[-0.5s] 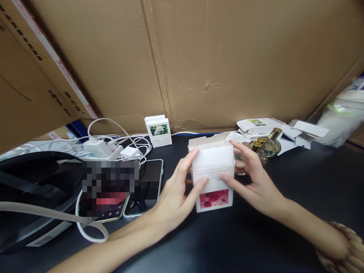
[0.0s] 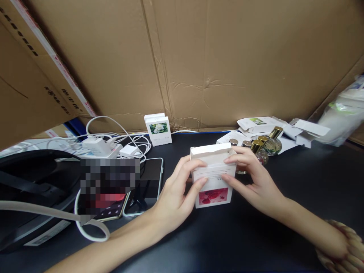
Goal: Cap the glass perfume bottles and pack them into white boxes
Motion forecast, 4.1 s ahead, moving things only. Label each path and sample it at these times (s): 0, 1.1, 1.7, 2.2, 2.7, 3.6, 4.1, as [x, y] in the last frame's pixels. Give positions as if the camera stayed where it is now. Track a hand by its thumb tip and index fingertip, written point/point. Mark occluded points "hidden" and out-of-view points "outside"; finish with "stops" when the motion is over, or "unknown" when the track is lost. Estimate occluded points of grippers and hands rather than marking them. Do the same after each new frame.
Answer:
white box with rose picture: [212, 177] [205, 170] [176, 177] [173, 179] [197, 190] [195, 190] [198, 182]
left hand: [201, 178]/[207, 167] [196, 168]/[196, 147] [182, 168]/[194, 160] [180, 152]/[189, 165] [182, 151]/[197, 160] [183, 152]/[198, 160] [205, 167]/[192, 155]
right hand: [224, 174]/[223, 165] [214, 184]/[216, 157] [213, 196]/[209, 163] [219, 179]/[215, 158] [229, 164]/[225, 139] [256, 137]/[251, 140] [249, 150]/[248, 146]

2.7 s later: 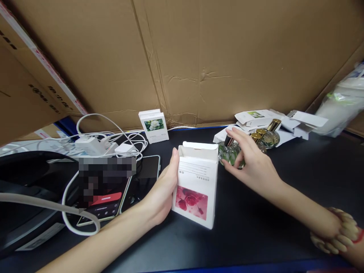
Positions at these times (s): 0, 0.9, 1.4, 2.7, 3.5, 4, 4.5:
white box with rose picture: [195, 186] [193, 186] [195, 178] [198, 188] [196, 184] [202, 195] [201, 191]
yellowish perfume bottle with gold cap: [260, 140] [260, 140] [260, 140] [260, 140] [264, 138] [267, 126] [289, 128]
left hand: [179, 147]/[195, 155] [179, 148]/[195, 156] [202, 163]/[188, 151] [206, 165]/[192, 153] [200, 158]/[191, 154] [204, 165]/[198, 161] [205, 164]/[195, 158]
right hand: [227, 159]/[223, 134] [254, 130]/[249, 133] [247, 144]/[246, 140] [257, 127]/[251, 135] [255, 138]/[252, 140] [268, 121]/[264, 121] [299, 112]/[300, 98]

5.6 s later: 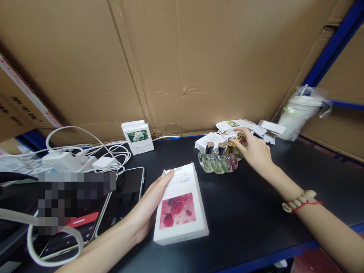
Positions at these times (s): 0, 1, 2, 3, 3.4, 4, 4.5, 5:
white box with rose picture: [180, 206] [184, 203] [180, 183] [168, 165] [169, 166] [169, 164] [169, 164] [171, 163]
pink perfume bottle with gold cap: [231, 159] [231, 158] [220, 108] [153, 151] [160, 157] [163, 157] [165, 157] [165, 153]
yellowish perfume bottle with gold cap: [238, 148] hidden [223, 156] hidden hidden hidden hidden hidden
left hand: [177, 170]/[182, 177] [174, 172]/[180, 176] [174, 173]/[161, 155] [168, 166]/[154, 150] [168, 166]/[157, 147] [167, 165]/[160, 146] [161, 157]/[160, 156] [161, 159]/[160, 156]
right hand: [231, 139]/[233, 133] [221, 148]/[222, 143] [215, 122]/[239, 95] [163, 157]/[161, 143] [164, 158]/[165, 157] [166, 156]/[166, 155] [174, 157]/[176, 158] [177, 143]/[175, 145]

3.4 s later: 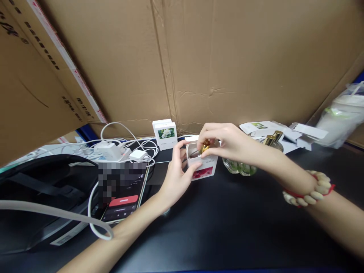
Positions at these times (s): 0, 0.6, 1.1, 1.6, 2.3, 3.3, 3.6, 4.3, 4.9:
left hand: [200, 161]/[190, 143] [200, 160]/[192, 142] [195, 152]/[193, 152] [195, 155]/[193, 151] [189, 153]/[187, 151] [186, 156]/[202, 152] [190, 156]/[200, 153] [198, 160]/[202, 159] [201, 162]/[200, 157]
right hand: [199, 153]/[200, 152] [200, 152]/[199, 151] [208, 154]/[208, 154] [209, 141]/[206, 143] [212, 151]/[207, 152] [210, 138]/[205, 139] [209, 144]/[203, 145] [207, 139]/[197, 135] [207, 147]/[194, 138]

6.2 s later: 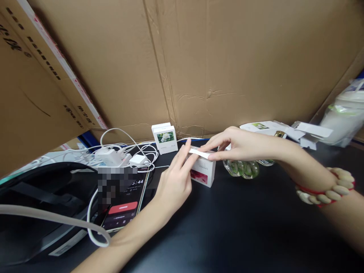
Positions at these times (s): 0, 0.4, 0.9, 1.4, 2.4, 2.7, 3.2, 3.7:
white box with rose picture: [202, 168] [202, 168] [203, 168] [201, 161] [174, 138] [170, 145] [170, 146] [165, 145]
left hand: [183, 168]/[200, 152] [184, 172]/[198, 159] [190, 170]/[200, 152] [200, 167]/[177, 142] [177, 143]/[169, 138] [168, 150]/[166, 139] [158, 145]/[153, 129] [146, 140]/[140, 128]
right hand: [207, 160]/[194, 155] [208, 161]/[194, 157] [206, 165]/[200, 165] [202, 157]/[195, 149] [189, 156]/[198, 122] [188, 173]/[185, 136] [175, 155]/[177, 138] [168, 153]/[171, 146]

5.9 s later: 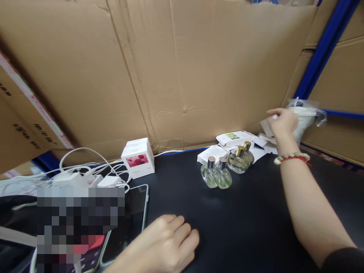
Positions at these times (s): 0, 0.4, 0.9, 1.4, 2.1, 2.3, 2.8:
white cardboard insert: [270, 126] [230, 116] [183, 168] [185, 184] [184, 184] [180, 185] [181, 187]
left hand: [192, 236]/[191, 242] [186, 207]/[184, 185] [176, 189]/[166, 162] [176, 196]/[168, 170] [176, 197]/[168, 168] [175, 198]/[168, 168] [176, 200]/[171, 167]
right hand: [268, 112]/[263, 107] [235, 102]/[232, 92] [181, 148]/[170, 149] [179, 169]/[165, 175] [186, 179]/[169, 170] [185, 177]/[166, 164] [182, 182]/[169, 171]

